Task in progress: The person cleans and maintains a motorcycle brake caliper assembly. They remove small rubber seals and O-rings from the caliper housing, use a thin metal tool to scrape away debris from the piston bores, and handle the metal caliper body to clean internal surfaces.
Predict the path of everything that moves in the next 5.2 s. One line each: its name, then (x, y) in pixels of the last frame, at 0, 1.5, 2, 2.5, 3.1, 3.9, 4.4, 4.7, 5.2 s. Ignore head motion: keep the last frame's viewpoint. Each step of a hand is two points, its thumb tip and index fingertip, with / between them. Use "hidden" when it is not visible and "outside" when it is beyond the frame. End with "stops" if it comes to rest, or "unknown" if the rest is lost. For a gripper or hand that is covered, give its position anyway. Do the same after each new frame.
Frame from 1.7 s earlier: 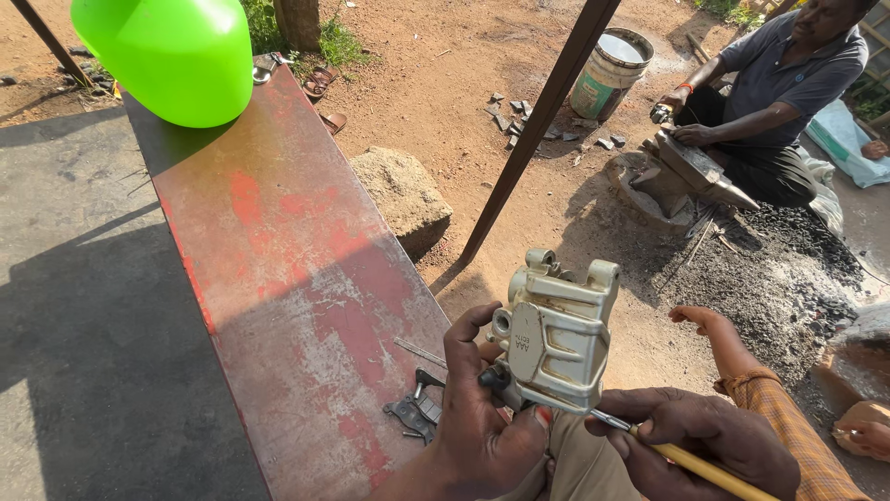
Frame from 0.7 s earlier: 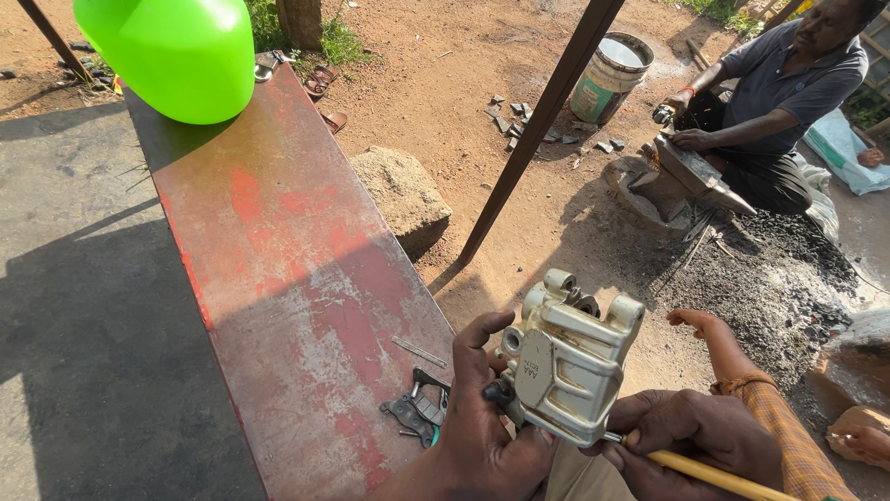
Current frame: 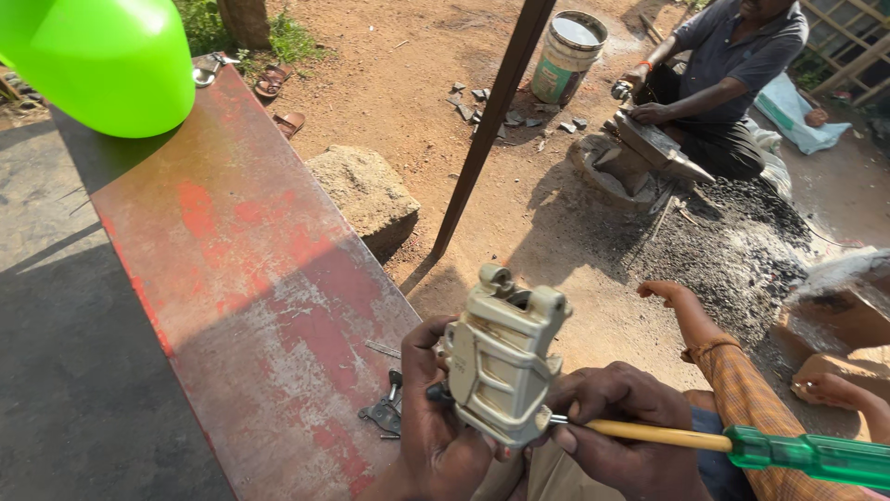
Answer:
silver brake caliper: (503, 356) (519, 340) (521, 338) (514, 335) (502, 328) (487, 307) (481, 310) (484, 317) (490, 327)
screwdriver with yellow shaft and green handle: (702, 441) (688, 458) (647, 467) (681, 448) (646, 460) (614, 457) (581, 468) stops
left hand: (500, 415)/(458, 320) (491, 410)/(464, 312) (491, 410)/(464, 311) (490, 411)/(466, 315) (487, 399)/(473, 310) (435, 367)/(479, 349) (423, 375)/(473, 376) (429, 389)/(485, 374) (439, 385)/(495, 352)
right hand: (564, 432)/(590, 423) (572, 426)/(574, 404) (566, 437)/(561, 420) (554, 432)/(552, 419) (586, 445)/(587, 422) (546, 420)/(541, 402) (522, 430)/(526, 409) (523, 432)/(524, 413) (516, 432)/(518, 420)

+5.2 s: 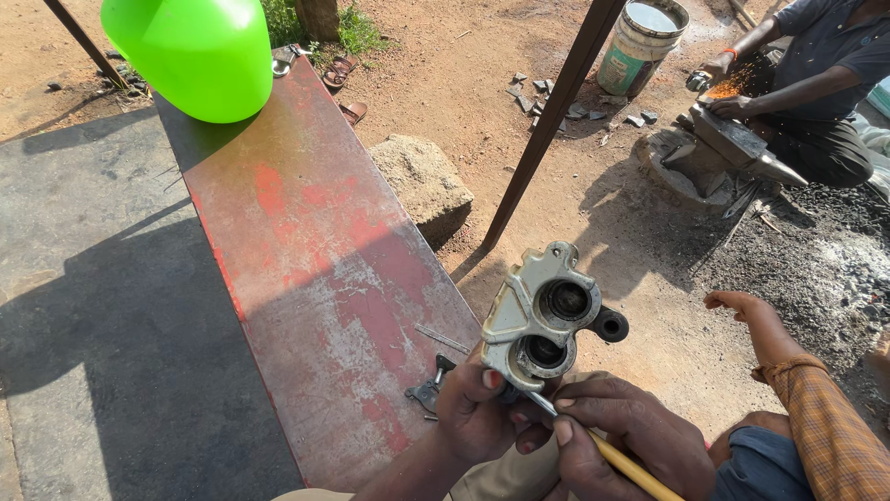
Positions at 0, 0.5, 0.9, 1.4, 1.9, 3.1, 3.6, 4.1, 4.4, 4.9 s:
silver brake caliper: (544, 317) (553, 300) (558, 301) (557, 317) (559, 301) (555, 304) (562, 300) (566, 308) (574, 301) (579, 301)
screwdriver with yellow shaft and green handle: (630, 468) (643, 464) (660, 458) (654, 462) (704, 456) (632, 459) (644, 454) (664, 463) (646, 466) (643, 474)
left hand: (489, 369)/(546, 344) (499, 371)/(535, 321) (516, 355)/(549, 313) (509, 360)/(542, 313) (508, 356)/(549, 327) (488, 358)/(536, 345) (498, 354)/(535, 344) (505, 348)/(547, 340) (506, 349)/(542, 349) (510, 359)/(550, 344)
right hand: (566, 423)/(568, 411) (565, 416)/(574, 404) (576, 409)/(582, 397) (564, 413)/(571, 403) (624, 422)/(620, 395) (561, 425)/(564, 390) (571, 414)/(563, 385) (585, 423)/(585, 404) (590, 433)/(591, 407) (572, 414)/(577, 388)

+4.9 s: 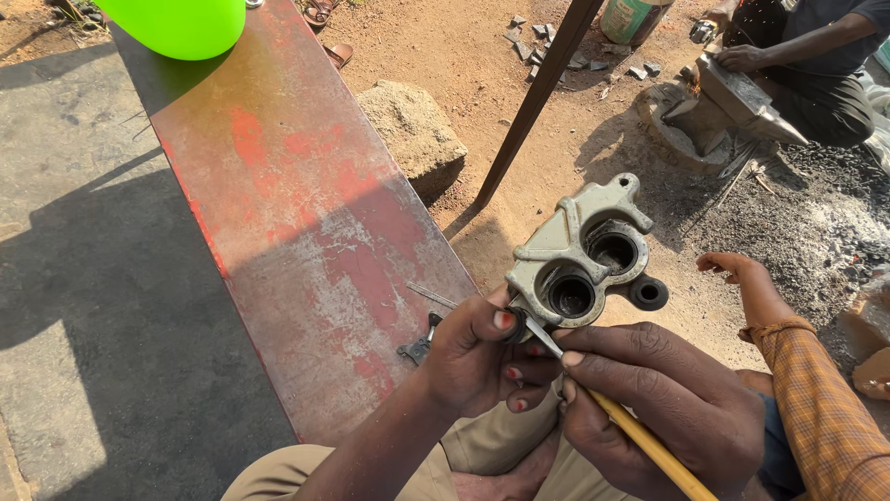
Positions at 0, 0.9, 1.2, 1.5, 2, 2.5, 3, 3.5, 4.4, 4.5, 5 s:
silver brake caliper: (580, 257) (592, 265) (591, 268) (588, 275) (590, 274) (599, 271) (595, 278) (581, 278) (585, 291) (585, 293) (581, 303)
screwdriver with yellow shaft and green handle: (644, 440) (652, 436) (649, 444) (644, 442) (662, 435) (672, 438) (679, 437) (676, 449) (645, 449) (645, 451) (638, 453)
left hand: (504, 318)/(547, 303) (512, 328)/(566, 295) (518, 326)/(570, 286) (525, 327)/(570, 287) (528, 332)/(568, 285) (538, 335)/(565, 295) (534, 344)/(565, 286) (523, 347)/(553, 267) (528, 359)/(529, 260) (529, 360)/(529, 261) (520, 364)/(523, 268)
right hand: (569, 377)/(577, 351) (585, 368)/(583, 349) (584, 369)/(583, 352) (575, 380)/(575, 361) (578, 378)/(579, 356) (600, 385)/(607, 370) (595, 380)/(591, 360) (596, 401)/(604, 383) (590, 406)/(588, 382) (591, 406)/(590, 382) (585, 410)/(583, 383)

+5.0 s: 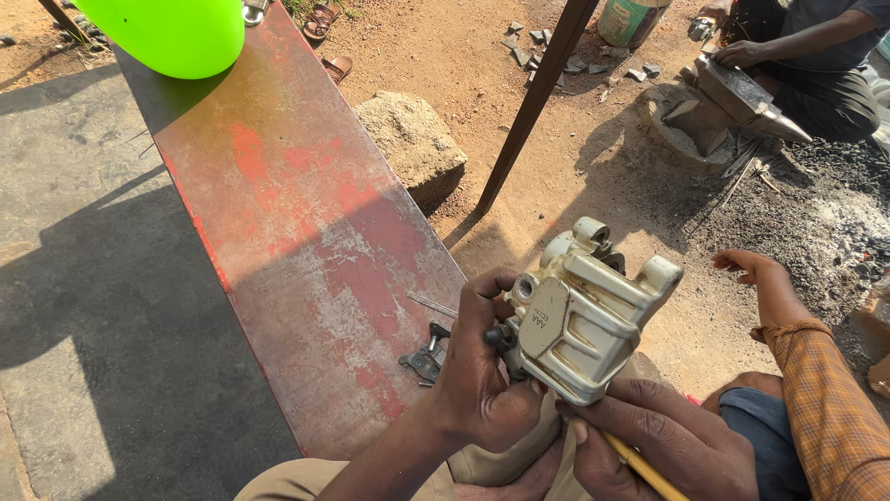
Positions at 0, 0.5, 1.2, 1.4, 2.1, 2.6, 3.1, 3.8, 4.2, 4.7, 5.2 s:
silver brake caliper: (581, 316) (579, 317) (571, 310) (569, 310) (575, 316) (583, 311) (570, 289) (548, 272) (544, 258) (549, 271) (548, 264)
screwdriver with yellow shaft and green handle: (641, 466) (639, 472) (645, 465) (649, 465) (650, 464) (665, 458) (670, 461) (648, 454) (615, 450) stops
left hand: (522, 378)/(523, 281) (524, 375)/(502, 280) (524, 365)/(493, 271) (521, 369)/(495, 272) (519, 363)/(495, 272) (530, 364)/(496, 271) (533, 364)/(516, 264) (545, 355)/(521, 257) (550, 346)/(521, 254) (499, 350)/(524, 254) (502, 348)/(523, 255)
right hand: (587, 423)/(585, 396) (594, 426)/(590, 407) (587, 416)/(580, 382) (583, 415)/(575, 385) (598, 423)/(591, 391) (597, 416)/(589, 385) (595, 415)/(591, 378) (588, 403)/(591, 375) (545, 401)/(561, 381) (539, 396)/(558, 391) (545, 388)/(573, 376)

